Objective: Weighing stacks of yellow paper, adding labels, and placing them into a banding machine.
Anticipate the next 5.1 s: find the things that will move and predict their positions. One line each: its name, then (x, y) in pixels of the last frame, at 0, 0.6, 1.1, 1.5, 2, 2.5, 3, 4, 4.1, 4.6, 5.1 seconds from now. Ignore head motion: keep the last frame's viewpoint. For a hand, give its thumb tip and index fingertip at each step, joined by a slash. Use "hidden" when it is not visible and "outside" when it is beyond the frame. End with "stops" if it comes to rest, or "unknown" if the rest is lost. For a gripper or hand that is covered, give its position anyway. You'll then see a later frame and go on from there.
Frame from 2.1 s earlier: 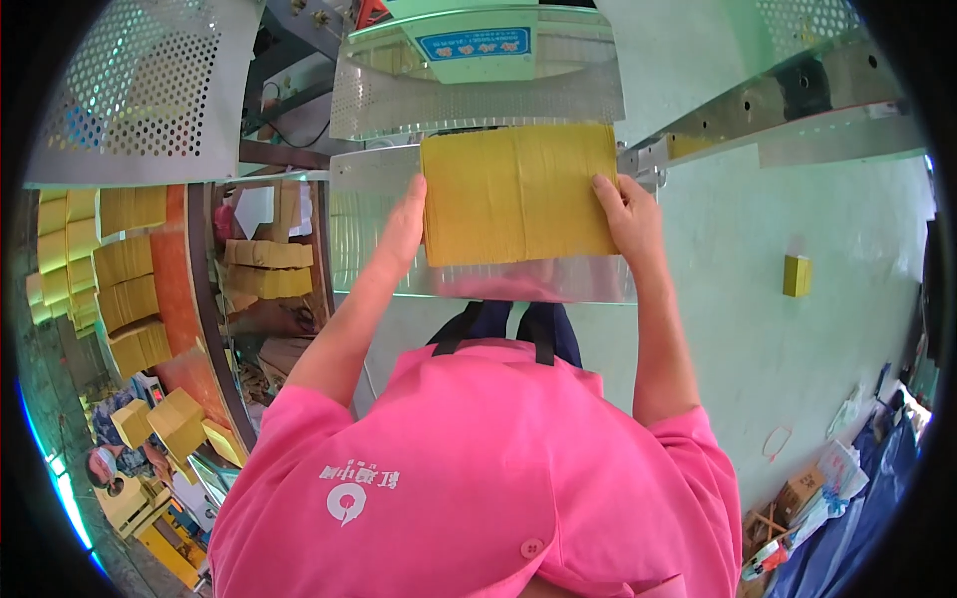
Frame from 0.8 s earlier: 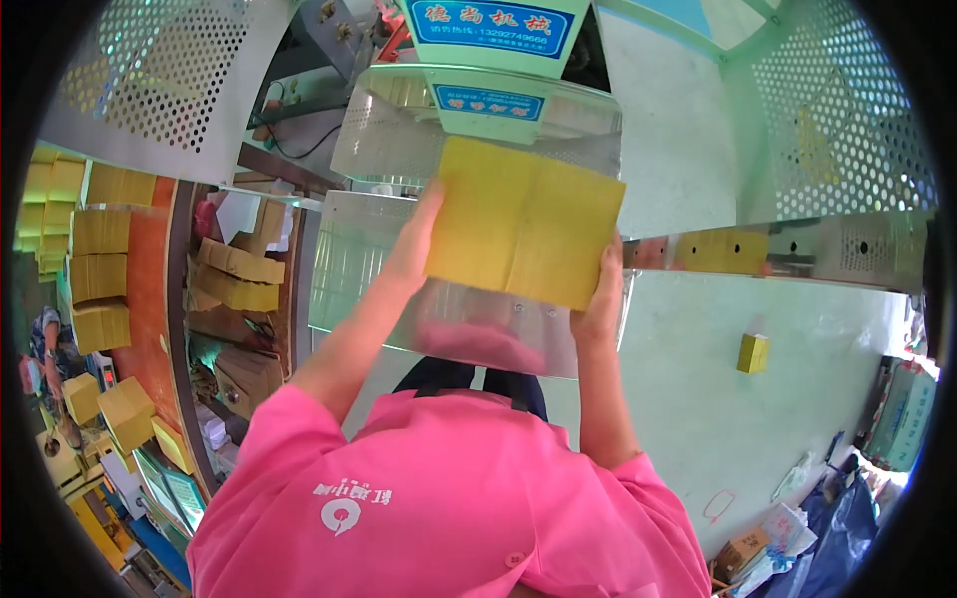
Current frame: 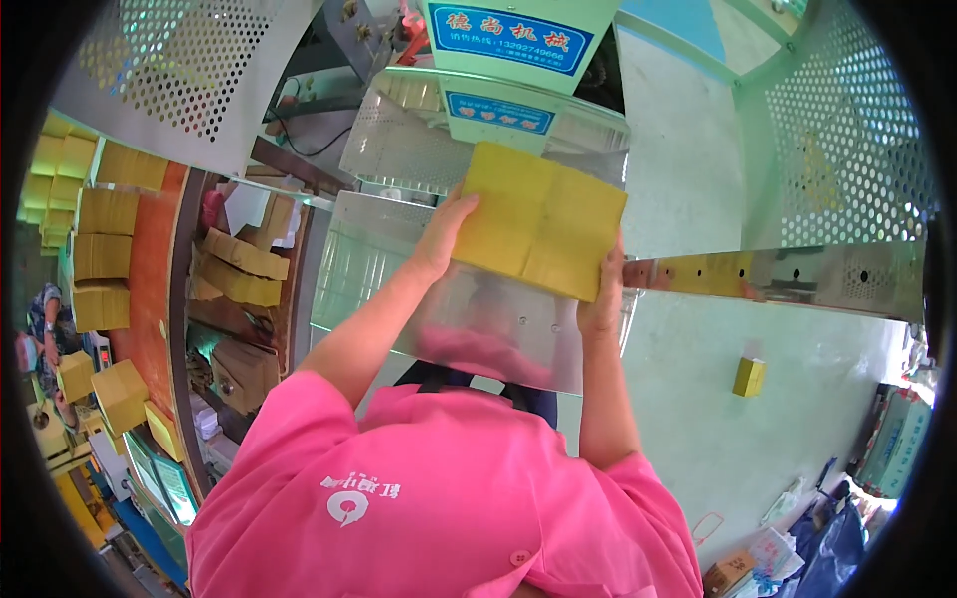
yellow paper stack (first bundle): (538, 221) (547, 228) (552, 227) (537, 243) (526, 262) (522, 261) (507, 320) (752, 486) (759, 483) (773, 462) (756, 435)
left hand: (476, 198)/(487, 175) (481, 203)/(491, 195) (490, 202)/(503, 197) (463, 218)/(474, 213) (447, 243)/(444, 236) (445, 227)/(445, 229) (414, 274)/(432, 273) (753, 433)/(742, 440) (764, 435)/(753, 442) (779, 431)/(765, 437) (758, 409)/(744, 414)
right hand: (614, 250)/(610, 220) (615, 248)/(607, 223) (611, 249)/(598, 226) (588, 256)/(587, 236) (598, 274)/(599, 254) (601, 275)/(598, 266) (557, 317)/(553, 301) (735, 494)/(732, 482) (739, 495)/(735, 483) (749, 478)/(745, 469) (740, 449)/(735, 442)

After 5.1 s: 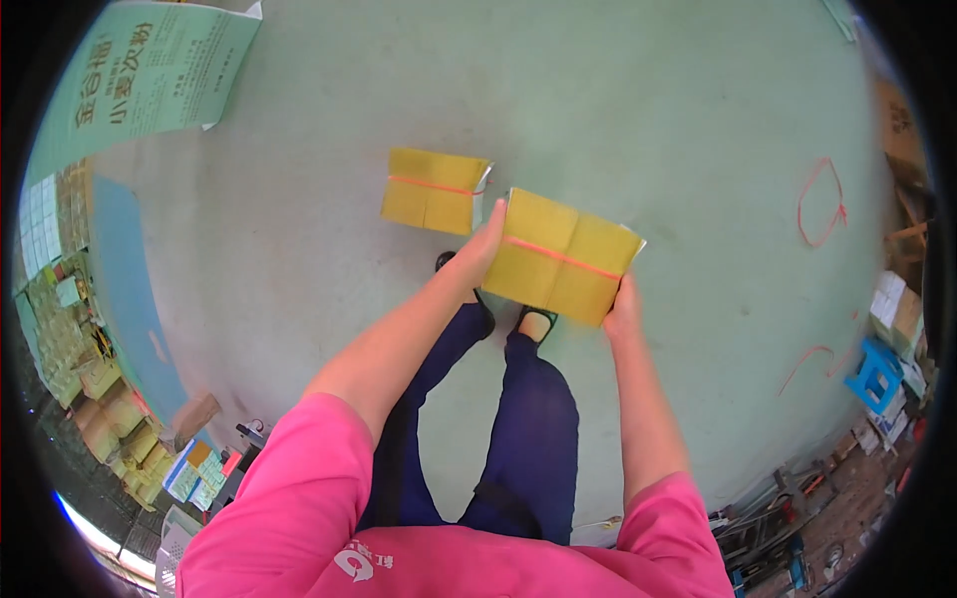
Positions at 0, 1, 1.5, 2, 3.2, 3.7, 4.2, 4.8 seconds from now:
yellow paper stack (first bundle): (561, 257) (507, 206) stops
left hand: (497, 200)/(519, 218) (406, 505)/(419, 501) (586, 539)/(604, 529) (544, 589)/(548, 582) outside outside outside outside
right hand: (617, 255)/(598, 247) (552, 412)/(553, 380) (461, 470)/(458, 449) (455, 552)/(457, 545) outside outside stops

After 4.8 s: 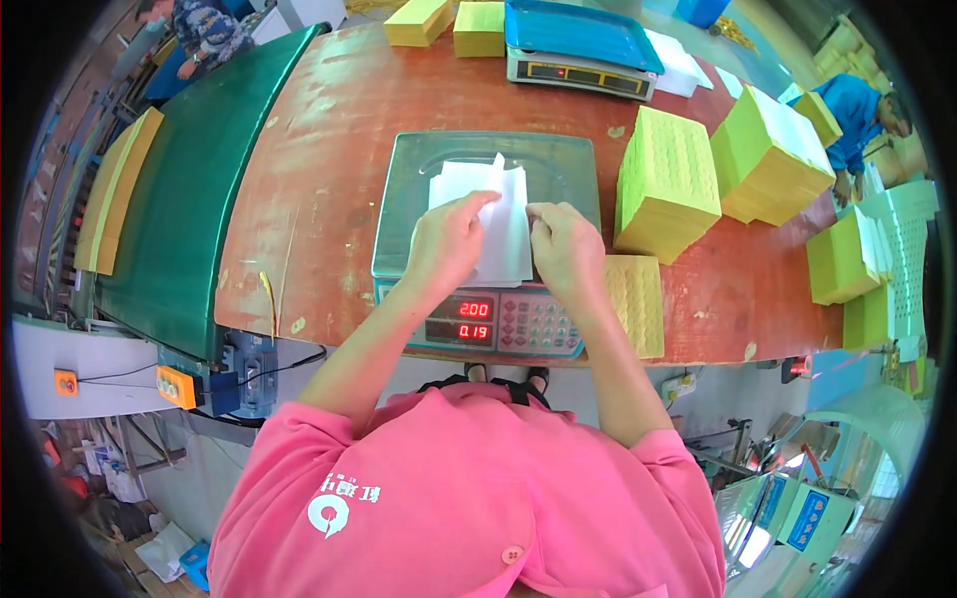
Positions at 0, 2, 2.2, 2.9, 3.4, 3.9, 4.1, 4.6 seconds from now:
yellow paper stack (second bundle): (846, 259) (846, 259) (846, 259) (834, 281) (813, 332) (800, 402) (764, 477) (712, 535)
white label sheet: (505, 224) (762, 357) (771, 362) (823, 319) (772, 363) (782, 435) (748, 513) (706, 576)
white label sheet: (470, 209) (705, 294) (719, 306) stops
pile of white label sheets: (478, 227) (708, 268) (708, 268) hidden hidden hidden hidden hidden
left hand: (474, 215)/(488, 193) (694, 282)/(695, 262) (844, 247)/(852, 223) (854, 245)/(842, 238) (856, 320)/(865, 305) (818, 360)/(816, 350) (786, 449)/(788, 441) (724, 494)/(723, 491)
right hand: (543, 222)/(534, 209) (775, 368)/(773, 367) (772, 381)/(770, 373) (825, 337)/(823, 324) (771, 376)/(769, 362) (775, 459)/(773, 447) (742, 530)/(743, 519) (698, 584)/(703, 573)

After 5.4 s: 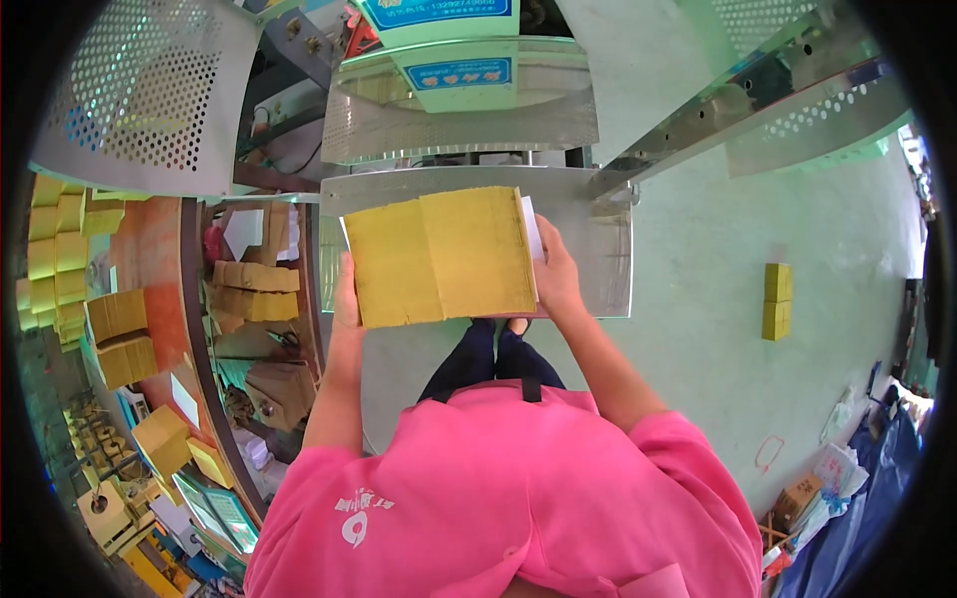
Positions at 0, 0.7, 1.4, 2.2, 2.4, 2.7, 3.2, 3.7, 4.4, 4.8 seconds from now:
yellow paper stack (second bundle): (440, 257) (449, 263) (443, 263) (541, 194) (540, 197) (540, 186) (540, 184) (537, 182) (520, 177) (477, 246)
white label sheet: (531, 232) hidden hidden hidden hidden hidden hidden hidden (625, 206) hidden
left hand: (342, 254)/(375, 243) (354, 250)/(387, 242) (362, 248)/(389, 249) (504, 243)/(499, 228) (495, 240)/(489, 223) (490, 240)/(483, 221) (489, 232)/(468, 193) (472, 248)/(468, 199) (473, 227)/(464, 190) (415, 213)/(422, 232)
right hand: (536, 260)/(537, 220) (531, 254)/(530, 226) (522, 236)/(514, 221) (631, 213)/(633, 206) (652, 228)/(656, 207) (528, 192)/(545, 125) (462, 183)/(467, 106) (441, 207)/(433, 146) (583, 229)/(588, 213) (551, 227)/(565, 240)

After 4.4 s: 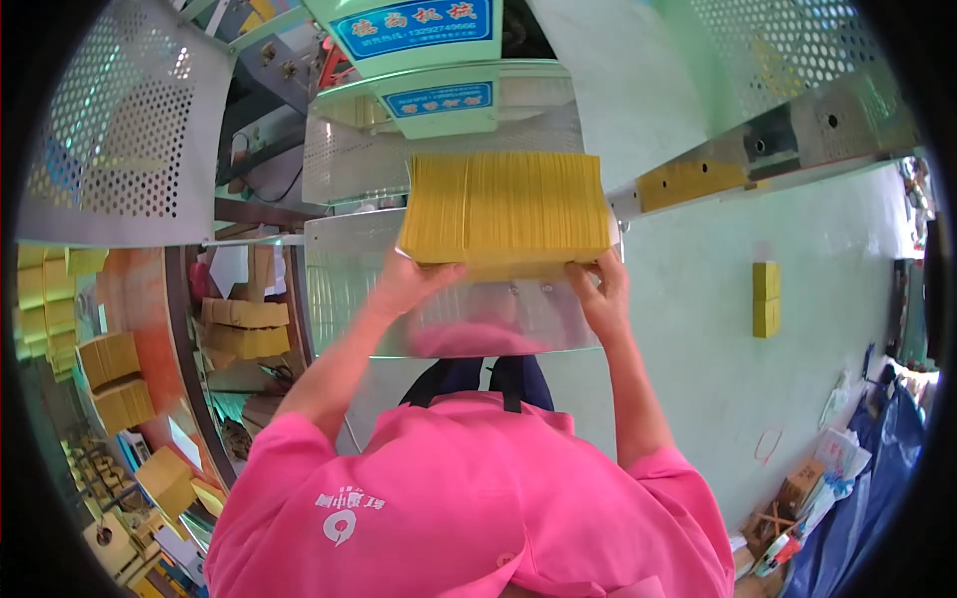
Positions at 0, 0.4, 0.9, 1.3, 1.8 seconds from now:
yellow paper stack (second bundle): (505, 212) (465, 283) stops
left hand: (461, 272)/(450, 234) (401, 259)/(410, 272) (375, 250)/(386, 254) (371, 246)/(390, 233) (380, 244)/(389, 218)
right hand: (572, 265)/(577, 248) (540, 266)/(555, 275) (565, 269)/(552, 265) (559, 261)/(542, 248) (568, 264)/(553, 247)

